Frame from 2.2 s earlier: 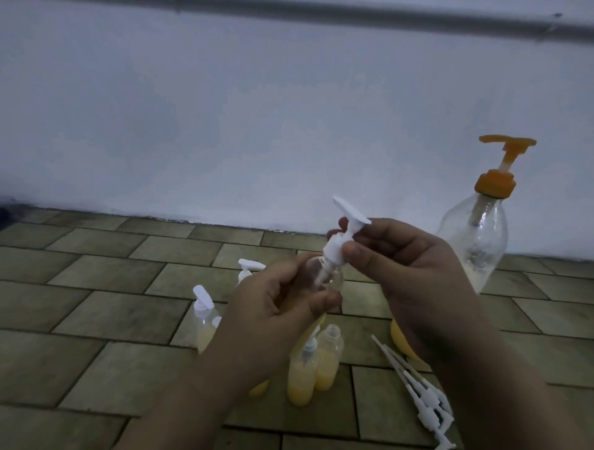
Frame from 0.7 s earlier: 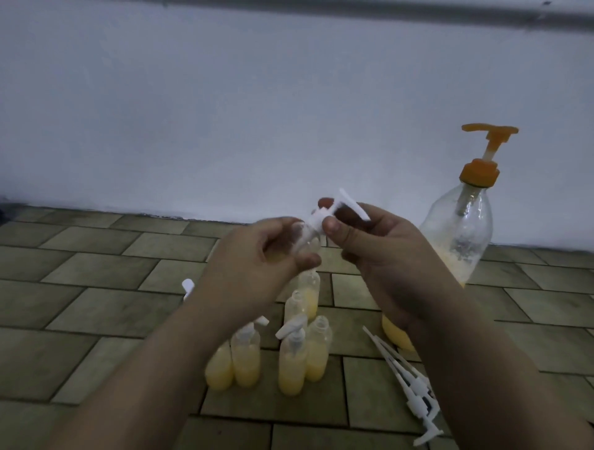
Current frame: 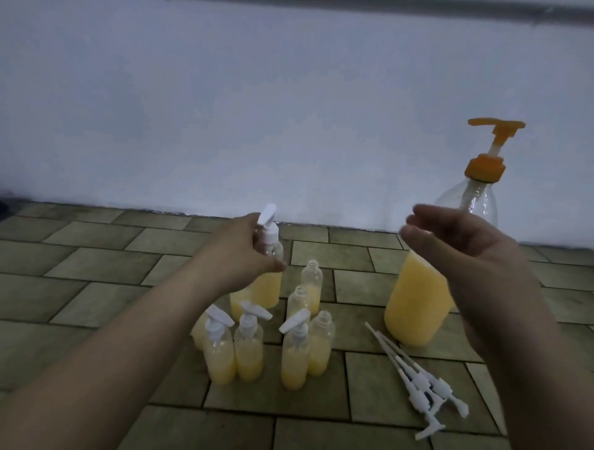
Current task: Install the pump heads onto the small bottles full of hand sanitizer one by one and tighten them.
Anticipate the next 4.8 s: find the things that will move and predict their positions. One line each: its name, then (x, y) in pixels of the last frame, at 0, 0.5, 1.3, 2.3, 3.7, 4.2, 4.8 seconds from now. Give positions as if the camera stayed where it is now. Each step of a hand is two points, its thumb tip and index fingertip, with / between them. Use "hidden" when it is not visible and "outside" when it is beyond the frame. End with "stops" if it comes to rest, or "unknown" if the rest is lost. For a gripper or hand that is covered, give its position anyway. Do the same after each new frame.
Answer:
small clear sanitizer bottle: (267, 276) (268, 316) (250, 317) stops
small clear sanitizer bottle: (298, 305) (298, 305) (298, 305) (295, 238) (306, 281) (304, 282) (308, 274)
white pump head: (268, 232) (266, 279) (248, 302) stops
white pump head: (421, 382) (421, 382) (422, 385) (460, 264) (321, 206) (320, 208) (329, 213)
left hand: (289, 262)/(280, 244) (275, 302)/(267, 292) (300, 302)/(307, 267) (293, 222)/(290, 212) (343, 254)/(339, 247) (332, 256)/(337, 246) (335, 255)/(335, 234)
right hand: (415, 234)/(412, 204) (419, 368)/(424, 362) (408, 398)/(415, 382) (443, 278)/(453, 257) (335, 211)/(326, 197) (333, 213)/(322, 192) (328, 218)/(328, 199)

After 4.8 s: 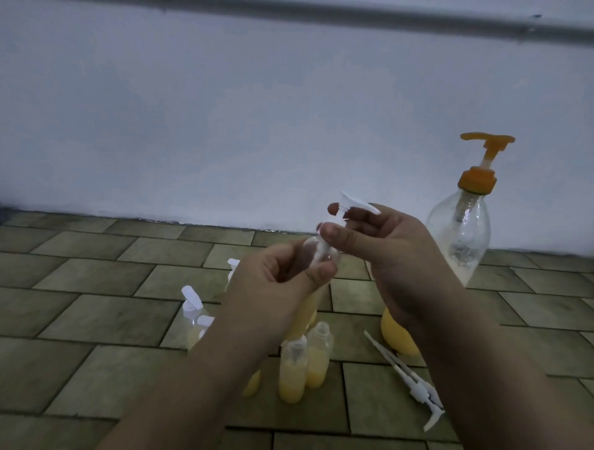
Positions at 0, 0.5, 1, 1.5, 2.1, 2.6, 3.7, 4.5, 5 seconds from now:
small clear sanitizer bottle: (308, 288) (282, 250) (285, 298) (270, 325) (268, 328) (268, 328) hidden hidden hidden
small clear sanitizer bottle: (310, 299) (310, 299) (310, 299) (310, 299) (310, 299) (313, 297) (290, 239) (327, 281) (319, 287)
white pump head: (331, 229) (294, 198) (284, 260) (280, 286) hidden hidden hidden hidden hidden
white pump head: (420, 393) (420, 393) (420, 393) (420, 393) (418, 390) (416, 391) (443, 213) (357, 225) (348, 227)
left hand: (336, 269)/(334, 247) (311, 228)/(296, 207) (297, 290)/(295, 276) (286, 298)/(287, 292) (321, 295)/(309, 271) (318, 296)/(314, 275) (324, 241)/(301, 204) (362, 277)/(353, 233) (356, 275)/(347, 235)
right hand: (328, 231)/(327, 211) (426, 221)/(422, 185) (492, 381)/(464, 329) (443, 381)/(447, 367) (416, 425)/(420, 401) (409, 397)/(421, 401) (445, 222)/(432, 193) (343, 233)/(344, 199) (344, 223)/(351, 218)

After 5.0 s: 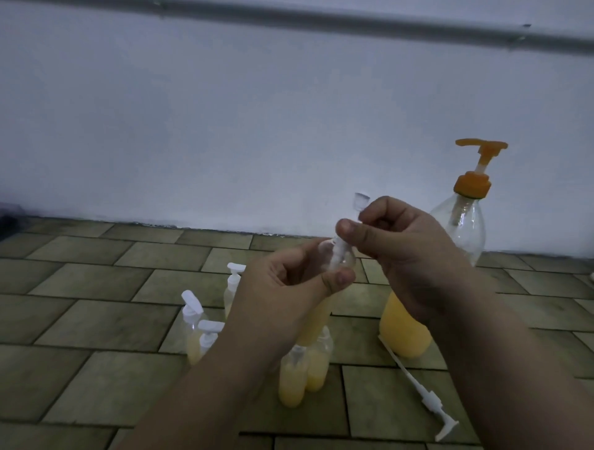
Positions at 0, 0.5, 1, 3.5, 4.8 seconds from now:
small clear sanitizer bottle: (322, 292) (320, 296) (319, 288) hidden (305, 302)
small clear sanitizer bottle: (318, 361) (318, 361) (318, 361) (353, 337) (366, 308)
white pump head: (348, 232) (346, 234) (341, 227) (309, 277) (309, 277)
white pump head: (432, 402) (432, 402) (432, 402) (446, 383) (387, 274)
left hand: (356, 279)/(346, 240) (359, 279)/(348, 246) (355, 272)/(345, 244) (357, 324)/(354, 302) (393, 318)/(388, 282)
right hand: (344, 228)/(350, 224) (345, 230)/(339, 213) (346, 227)/(333, 210) (429, 394)/(433, 382) (401, 299)/(377, 256)

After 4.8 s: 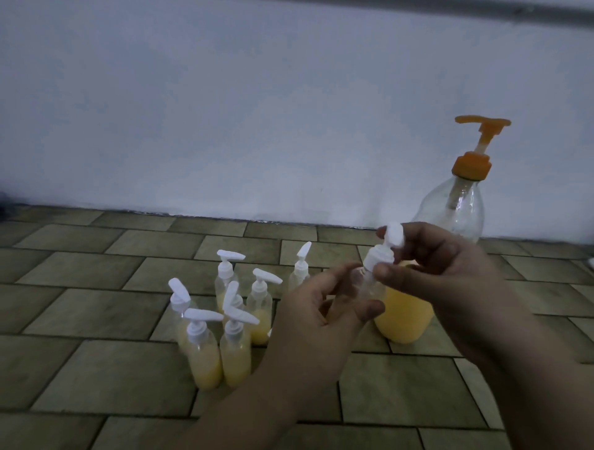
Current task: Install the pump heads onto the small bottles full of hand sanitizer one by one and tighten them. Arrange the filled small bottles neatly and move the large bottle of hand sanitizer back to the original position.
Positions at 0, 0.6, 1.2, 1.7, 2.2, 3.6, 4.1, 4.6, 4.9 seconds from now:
small clear sanitizer bottle: (298, 283) (298, 283) (298, 283) (298, 283) (298, 283) (255, 261) stops
small clear sanitizer bottle: (357, 295) (364, 305) (363, 332) (349, 357) (335, 372) (335, 372) (335, 372) (323, 313) (288, 263)
small clear sanitizer bottle: (226, 289) (226, 289) (226, 289) (226, 289) (226, 289) (232, 258) (225, 241) stops
small clear sanitizer bottle: (184, 325) (184, 325) (184, 325) (184, 325) (184, 325) (184, 325) (184, 325) (182, 274) (208, 265)
white pump head: (302, 265) (302, 265) (302, 265) (302, 265) (302, 265) (257, 240) stops
white pump head: (379, 259) (379, 270) (377, 298) (366, 320) (343, 341) (343, 341) (343, 341) (335, 281) (294, 240)
left hand: (385, 305)/(380, 267) (384, 313)/(383, 275) (384, 329)/(382, 297) (369, 377)/(339, 295) (99, 269)/(112, 256) (231, 276)/(240, 255) (172, 361)/(198, 314) (194, 279)/(185, 264) (217, 268)/(206, 254)
right hand: (392, 284)/(369, 240) (404, 288)/(382, 244) (369, 301)/(367, 283) (355, 328)/(356, 316) (350, 378)/(338, 328) (258, 286)/(258, 260) unknown

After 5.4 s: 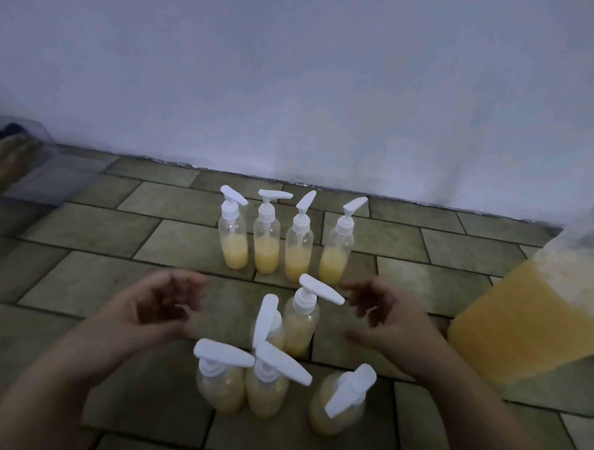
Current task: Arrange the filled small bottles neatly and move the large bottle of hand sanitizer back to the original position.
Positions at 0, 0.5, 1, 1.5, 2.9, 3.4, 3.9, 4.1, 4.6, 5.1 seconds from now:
small clear sanitizer bottle: (266, 335) (266, 335) (266, 335) (266, 335) (218, 320) (226, 325) (251, 333) (255, 327) (263, 335) (263, 335)
small clear sanitizer bottle: (299, 326) (299, 321) (267, 281) stops
small clear sanitizer bottle: (221, 387) (216, 384) (223, 273) stops
small clear sanitizer bottle: (266, 392) (266, 392) (266, 392) (266, 392) (266, 392) (272, 378) (299, 297) (296, 293) (298, 303) (298, 303)
white pump head: (269, 318) (269, 318) (269, 318) (269, 318) (212, 285) (222, 292) (252, 300) (258, 293) (263, 298) (263, 298)
white pump head: (304, 299) (303, 296) (269, 252) stops
large bottle with orange pump: (546, 297) (546, 297) (546, 297) (546, 297) (546, 297) (546, 297) (546, 297) (546, 297) (546, 297) (581, 284)
left hand: (202, 331)/(207, 286) (216, 422)/(238, 364) (234, 289)/(223, 256) (212, 321)/(199, 315) (228, 339)/(219, 308) (241, 346)/(230, 312) (265, 348)/(251, 310) (268, 344)/(257, 309) (252, 383)/(225, 341) outside/(574, 234)
right hand: (342, 332)/(339, 287) (290, 341)/(292, 295) (262, 291)/(265, 266) (344, 327)/(329, 297) (338, 323)/(362, 286) (251, 408)/(266, 345) (287, 300)/(308, 282) (288, 306)/(310, 281) (500, 379)/(573, 375) (487, 363)/(534, 313)

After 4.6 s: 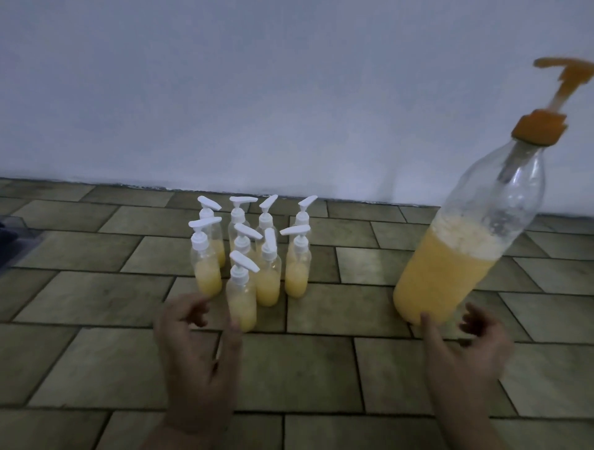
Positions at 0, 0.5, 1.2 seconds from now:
large bottle with orange pump: (467, 238) (464, 237) (370, 219)
left hand: (236, 314)/(215, 289) (506, 260)/(450, 201) (390, 233)/(352, 175)
right hand: (422, 313)/(467, 300) (417, 308)/(448, 268) (336, 291)/(369, 256)

